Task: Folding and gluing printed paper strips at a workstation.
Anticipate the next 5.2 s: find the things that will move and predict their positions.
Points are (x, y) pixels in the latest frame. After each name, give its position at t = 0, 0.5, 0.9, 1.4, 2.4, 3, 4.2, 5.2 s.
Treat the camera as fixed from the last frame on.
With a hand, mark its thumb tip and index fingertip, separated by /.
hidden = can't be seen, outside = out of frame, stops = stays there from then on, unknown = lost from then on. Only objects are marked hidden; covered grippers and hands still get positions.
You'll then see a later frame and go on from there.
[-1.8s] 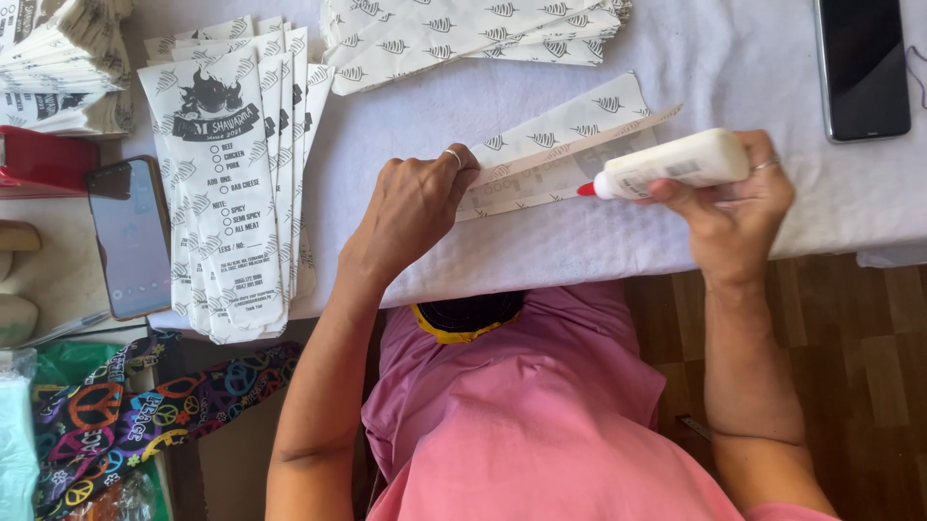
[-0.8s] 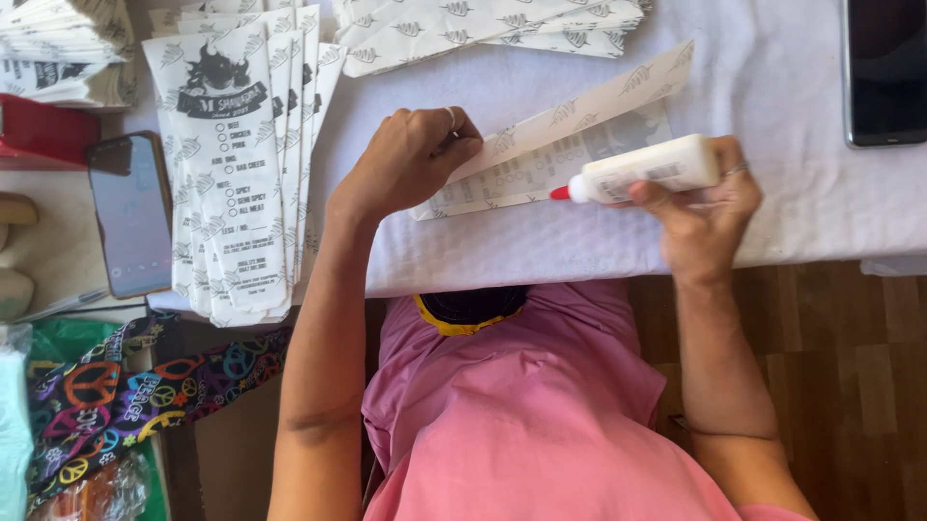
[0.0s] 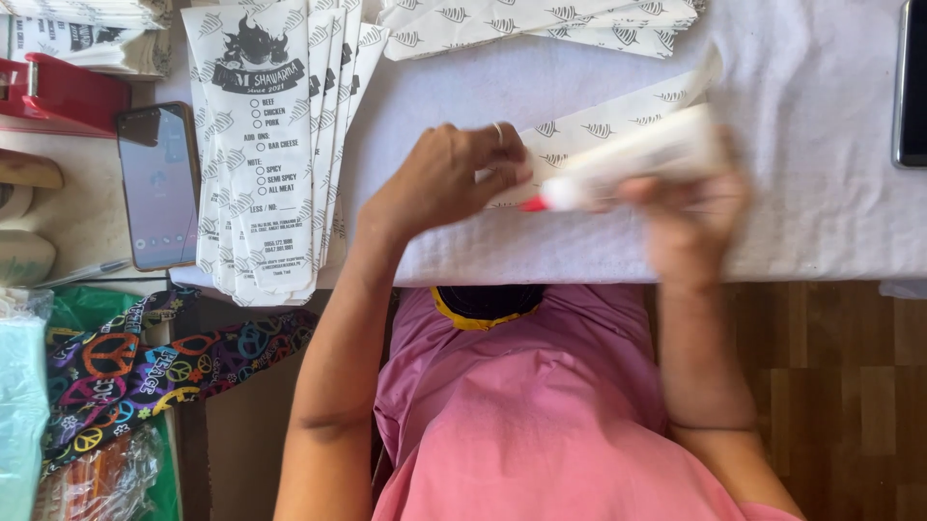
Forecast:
white glue bottle with red tip: (634, 161) (834, 153) (841, 163) (841, 163) (841, 163) (845, 179) (830, 162) (643, 160)
folded printed paper wrapper: (587, 139) (595, 148) (598, 147) (590, 155) (277, 157) (290, 150) stops
folded printed paper wrapper: hidden hidden hidden hidden (588, 124) (602, 146) (613, 141) (589, 139)
left hand: (529, 170)/(520, 165) (540, 239)/(551, 189) (523, 241)/(546, 189) (586, 276)/(570, 191) (254, 180)/(239, 171) (539, 195)/(540, 172) (519, 149)/(506, 159) (532, 171)/(538, 172)
right hand: (630, 181)/(681, 131) (849, 126)/(881, 100) (649, 248)/(683, 153) (675, 226)/(714, 162) (641, 135)/(608, 130) (837, 162)/(870, 140) (829, 161)/(888, 153) (653, 173)/(705, 125)

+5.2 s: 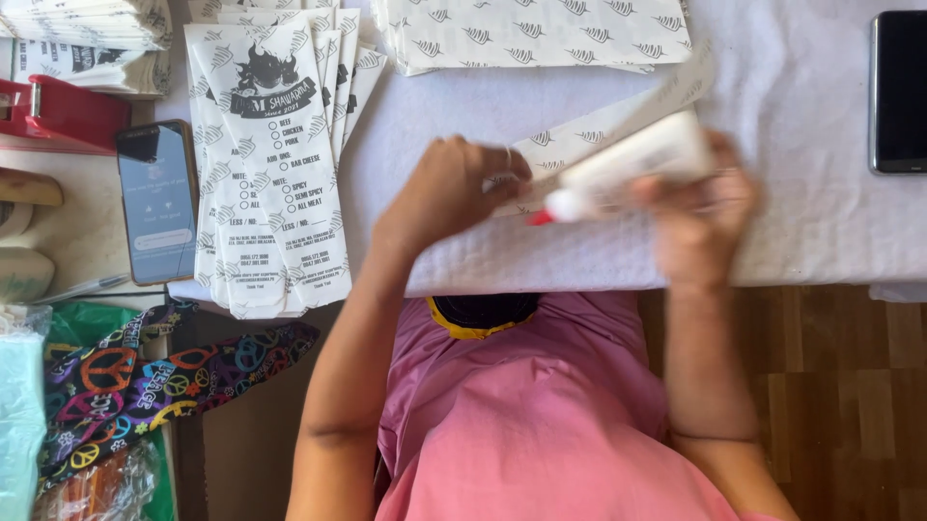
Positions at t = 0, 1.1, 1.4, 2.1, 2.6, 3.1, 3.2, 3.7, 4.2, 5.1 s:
white glue bottle with red tip: (632, 171) (800, 174) (800, 174) (800, 174) (800, 174) (800, 174) (800, 174) (800, 174) (797, 171) (701, 195)
folded printed paper wrapper: (579, 152) (582, 159) (582, 159) (590, 157) (579, 173) (571, 166) (586, 162) (506, 203) (288, 170) (279, 177)
folded printed paper wrapper: hidden hidden hidden hidden hidden hidden hidden (543, 22) (596, 172) (595, 166)
left hand: (526, 183)/(531, 184) (531, 208)/(538, 208) (536, 227)/(551, 201) (539, 257)/(555, 202) (633, 196)/(607, 124) (537, 235)/(415, 168) (578, 256)/(491, 159) (432, 230)/(423, 235) (244, 206)/(262, 162) (513, 185)/(503, 190)
right hand: (641, 183)/(689, 136) (667, 178)/(667, 184) (630, 203)/(627, 172) (548, 193)/(553, 130) (613, 197)/(640, 87) (610, 206)/(671, 69) (627, 197)/(685, 83) (629, 70)/(560, 33) (785, 168)/(826, 127) (675, 208)/(736, 185)

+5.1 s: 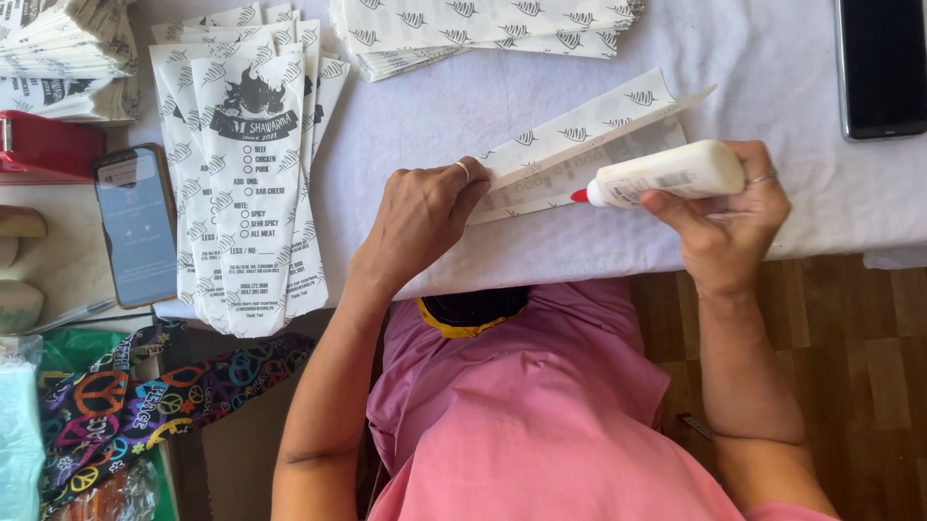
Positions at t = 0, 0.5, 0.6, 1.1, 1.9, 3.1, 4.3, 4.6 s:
white glue bottle with red tip: (666, 177) (819, 162) (804, 161) (641, 180) (778, 150) stops
folded printed paper wrapper: (568, 155) (574, 157) (573, 158) (564, 156) (574, 157) (563, 159) (561, 162) (555, 223)
left hand: (482, 181)/(474, 186) (473, 175)/(465, 183) (473, 174)/(465, 182) (469, 168)/(464, 182) (492, 216)/(501, 201) (491, 251)/(504, 214) (549, 257)/(441, 169) (535, 273)/(535, 208)
right hand: (645, 191)/(703, 163) (804, 161)/(873, 157) (786, 163)/(851, 160) (630, 190)/(676, 168) (789, 124)/(830, 101) (531, 199)/(507, 144) (622, 166)/(668, 65) (553, 66)/(544, 3)

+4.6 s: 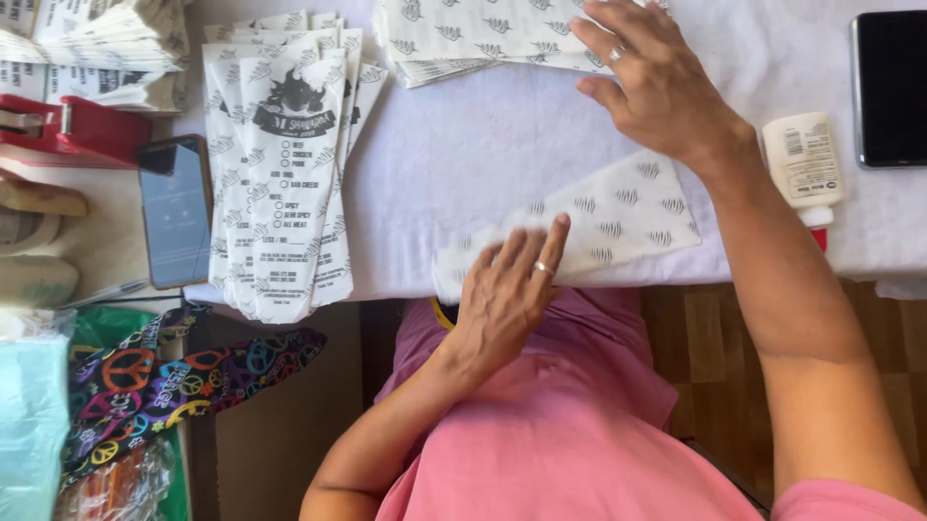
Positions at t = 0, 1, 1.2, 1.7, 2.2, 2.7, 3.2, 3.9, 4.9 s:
white glue bottle with red tip: (804, 168) (798, 176) (831, 176) (706, 182) (841, 182) (693, 186) (514, 198) (787, 157) (802, 170)
folded printed paper wrapper: (577, 232) (296, 186) stops
folded printed paper wrapper: (529, 26) (589, 155) (588, 159) (592, 162) (594, 166) (587, 160) (588, 153) (583, 166) (574, 171)
left hand: (553, 279)/(559, 215) (532, 200)/(540, 153) (529, 205)/(530, 184) (511, 172)/(503, 181) (510, 164)/(498, 173) (501, 161)/(489, 175) (502, 157)/(500, 165) (522, 230)/(544, 208) (444, 237)/(432, 227)
right hand: (582, 83)/(578, 24) (791, 189)/(844, 132) (821, 187)/(850, 158) (691, 198)/(741, 174) (832, 182)/(899, 175) (686, 197)/(733, 182) (509, 214)/(542, 189) (772, 143)/(764, 145) (614, 196)/(624, 103)

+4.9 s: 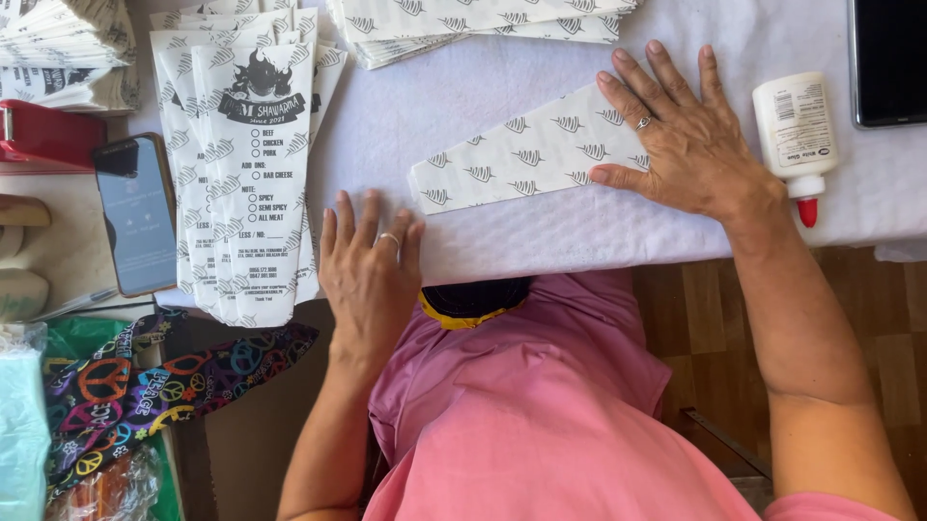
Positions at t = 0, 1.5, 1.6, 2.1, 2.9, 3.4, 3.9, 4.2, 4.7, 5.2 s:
white glue bottle with red tip: (795, 135) (795, 135) (786, 126) (868, 137) (697, 172) (809, 163) (592, 188) (491, 196) (804, 142) (810, 135)
folded printed paper wrapper: (550, 149) (222, 170) (242, 181) stops
folded printed paper wrapper: hidden (558, 153) (566, 152) (565, 153) (570, 150) (570, 151) (567, 143) (573, 131) (564, 156) (556, 159)
left hand: (419, 225)/(407, 216) (216, 197)/(164, 168) (217, 204)/(204, 176) (506, 200)/(509, 173) (481, 167)/(475, 171) (474, 163)/(467, 172) (470, 157)/(472, 156) (473, 160)/(473, 157) (494, 205)/(505, 200) (493, 209)/(503, 210)
right hand: (594, 174)/(602, 72) (597, 198)/(587, 170) (730, 147)/(746, 117) (872, 143)/(922, 97) (691, 178)/(740, 160) (797, 165)/(858, 161) (587, 198)/(632, 176) (489, 213)/(526, 181) (816, 115)/(859, 66) (657, 180)/(654, 181)

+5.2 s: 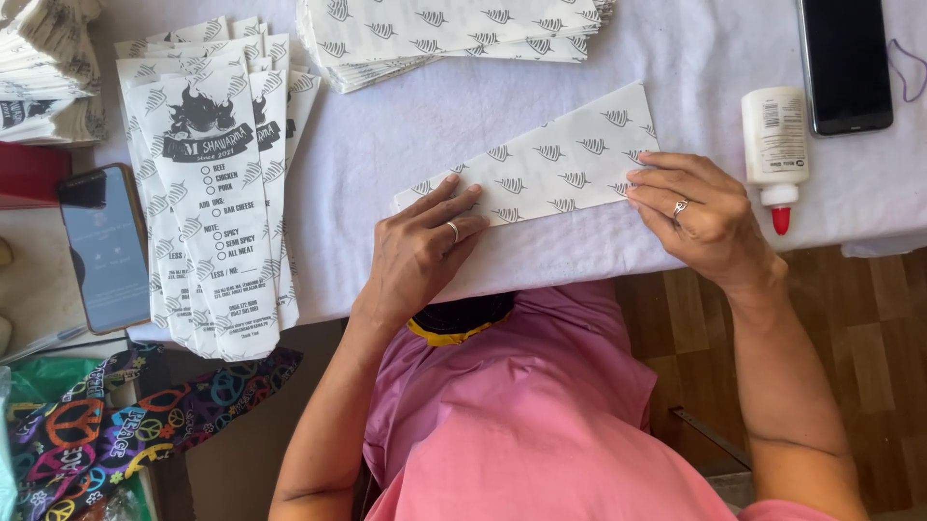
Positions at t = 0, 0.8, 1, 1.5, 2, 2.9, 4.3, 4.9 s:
white glue bottle with red tip: (775, 146) (775, 146) (775, 146) (775, 146) (775, 146) (775, 146) (646, 164) (753, 161)
folded printed paper wrapper: (536, 171) (531, 174) (535, 174) (528, 174) (536, 168) (236, 198) (230, 213) (230, 213)
folded printed paper wrapper: hidden (453, 12) (453, 12) (453, 12) (453, 12) (517, 162) (536, 155) (537, 152)
left hand: (476, 223)/(486, 224) (474, 242)/(487, 226) (443, 250)/(453, 231) (602, 236)/(532, 144) (555, 282)/(485, 176) (216, 221)/(199, 205) (456, 158)/(458, 156) (455, 149)/(449, 153)
right hand: (635, 189)/(631, 190) (553, 188)/(547, 113) (581, 194)/(598, 93) (586, 201)/(598, 91) (605, 180)/(607, 57) (549, 212)/(549, 168) (633, 184)/(685, 155) (738, 168)/(795, 159)

